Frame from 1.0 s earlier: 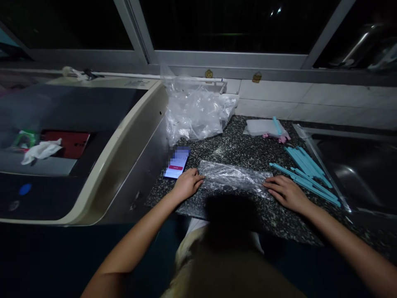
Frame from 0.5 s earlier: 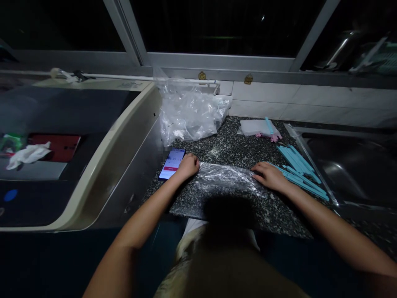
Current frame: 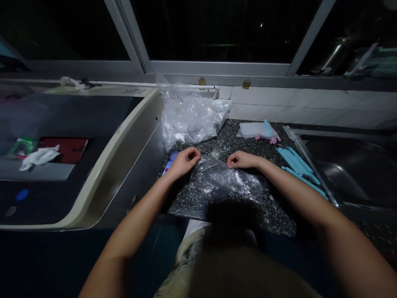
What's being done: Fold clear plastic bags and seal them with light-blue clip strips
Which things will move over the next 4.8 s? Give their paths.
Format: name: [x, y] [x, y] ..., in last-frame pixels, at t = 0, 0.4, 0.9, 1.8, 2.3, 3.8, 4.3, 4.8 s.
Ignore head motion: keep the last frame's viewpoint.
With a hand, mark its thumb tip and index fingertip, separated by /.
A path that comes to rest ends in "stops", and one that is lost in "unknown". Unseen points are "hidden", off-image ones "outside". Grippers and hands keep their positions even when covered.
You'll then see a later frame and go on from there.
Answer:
clear plastic bag: [222, 177] [232, 177] [241, 177] [237, 171] [229, 175] [224, 171] [227, 175] [228, 174]
left hand: [199, 157]/[199, 158] [220, 160]/[219, 160] [214, 163]/[217, 157] [226, 172]/[224, 150] [218, 160]/[222, 157] [219, 157]/[216, 158] [220, 158]/[218, 160] [230, 167]/[227, 166]
right hand: [228, 168]/[229, 169] [226, 168]/[227, 169] [233, 162]/[233, 162] [237, 155]/[239, 155] [234, 158]/[235, 158] [231, 162]/[230, 161] [235, 158]/[237, 162] [232, 159]/[233, 161]

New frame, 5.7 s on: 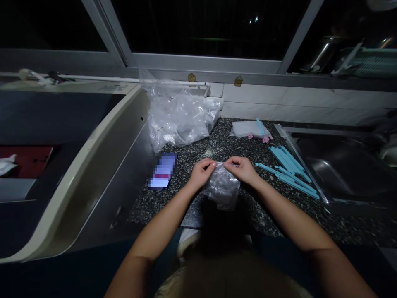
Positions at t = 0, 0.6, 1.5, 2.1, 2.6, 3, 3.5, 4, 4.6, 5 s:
clear plastic bag: [222, 185] [217, 170] [212, 161] [216, 169] [221, 172] [220, 172] [216, 172] [214, 174] [211, 178] [191, 171]
light-blue clip strip: [270, 170] [270, 170] [270, 170] [270, 170] [270, 170] [268, 169] [242, 159] [217, 165] [216, 166] [198, 161]
left hand: [218, 164]/[218, 168] [213, 161]/[212, 164] [207, 156]/[206, 156] [210, 158]/[209, 159] [219, 167]/[217, 167] [219, 167]/[218, 167] [218, 166]/[216, 164] [216, 167]/[213, 167] [213, 161]/[208, 170] [185, 155]/[185, 163]
right hand: [223, 165]/[225, 168] [225, 166]/[222, 161] [226, 168]/[226, 169] [227, 164]/[229, 156] [239, 162]/[237, 160] [267, 172]/[268, 170] [242, 160]/[237, 159] [221, 165]/[217, 168] [220, 166]/[217, 168] [212, 162]/[209, 155]

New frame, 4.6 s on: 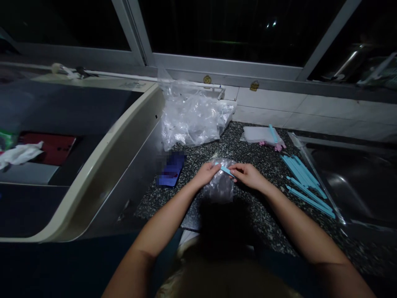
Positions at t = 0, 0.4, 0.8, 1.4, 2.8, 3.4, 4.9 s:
clear plastic bag: [219, 182] [200, 173] [205, 173] [210, 176] [214, 181] [213, 179] [208, 173]
light-blue clip strip: [226, 171] [207, 164] [215, 165] [223, 168] [221, 170] [223, 170] [237, 166]
left hand: [222, 165]/[216, 173] [195, 156]/[194, 164] [200, 157]/[198, 165] [205, 160]/[204, 167] [210, 160]/[210, 167] [209, 161]/[211, 165] [202, 157]/[202, 159]
right hand: [229, 171]/[226, 173] [222, 166]/[219, 158] [232, 165]/[229, 164] [228, 173]/[229, 170] [228, 177]/[225, 175] [229, 175]/[228, 173] [245, 162]/[244, 161]

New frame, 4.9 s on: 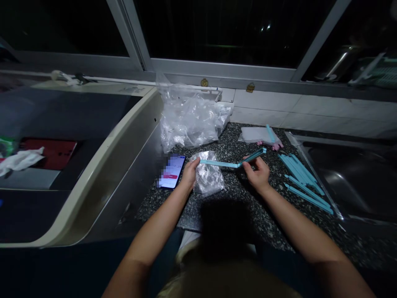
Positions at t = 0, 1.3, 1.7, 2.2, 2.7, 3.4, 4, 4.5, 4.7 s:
light-blue clip strip: [234, 165] [235, 162] [236, 163] [249, 155] [236, 163] [233, 166] [232, 167] stops
left hand: [201, 157]/[202, 160] [199, 156]/[199, 159] [202, 157]/[203, 159] [211, 168]/[210, 164] [214, 170]/[213, 169] [210, 166]/[209, 169] stops
right hand: [244, 162]/[243, 161] [239, 163]/[239, 160] [234, 165]/[235, 163] [244, 156]/[246, 154] [234, 165]/[235, 163] [232, 167]/[232, 166] [233, 168]/[231, 163] [234, 171]/[236, 168] [234, 170]/[234, 168]

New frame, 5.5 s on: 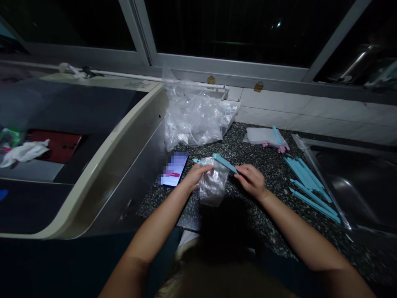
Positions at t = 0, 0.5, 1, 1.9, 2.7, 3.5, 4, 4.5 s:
clear plastic bag: [213, 182] [213, 181] [216, 184] [214, 183] [214, 190] [208, 185] stops
light-blue clip strip: [223, 163] [217, 164] [218, 167] [218, 167] [222, 176] [218, 176] stops
left hand: [214, 167]/[213, 169] [214, 169]/[213, 168] [218, 171]/[217, 169] [217, 166]/[212, 174] [222, 175]/[219, 178] [211, 165]/[207, 167] [216, 166]/[213, 169] [217, 167]/[214, 168]
right hand: [236, 174]/[232, 170] [234, 174]/[228, 168] [236, 177]/[231, 171] [234, 178]/[228, 171] [225, 185]/[227, 187] [219, 180]/[219, 182] stops

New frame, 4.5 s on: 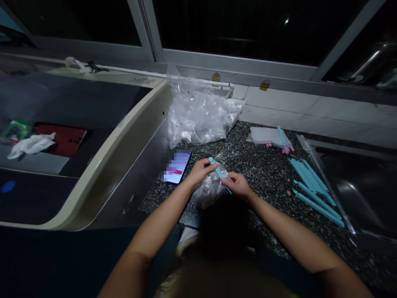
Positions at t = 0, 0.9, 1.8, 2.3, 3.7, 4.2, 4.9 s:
clear plastic bag: [210, 185] [217, 183] [231, 173] [221, 182] [220, 180] [250, 150] [265, 135]
light-blue clip strip: [220, 173] [224, 167] [236, 159] [222, 165] [221, 165] [259, 141] [276, 133]
left hand: [220, 166]/[216, 167] [222, 168]/[221, 169] [224, 176]/[223, 170] [223, 168]/[221, 169] [222, 165]/[219, 163] [243, 151]/[240, 147] [256, 144]/[256, 138]
right hand: [220, 179]/[222, 182] [228, 174]/[226, 175] [243, 164]/[240, 165] [231, 171]/[233, 170] [236, 170]/[236, 166] [266, 151]/[269, 152] [278, 140]/[283, 141]

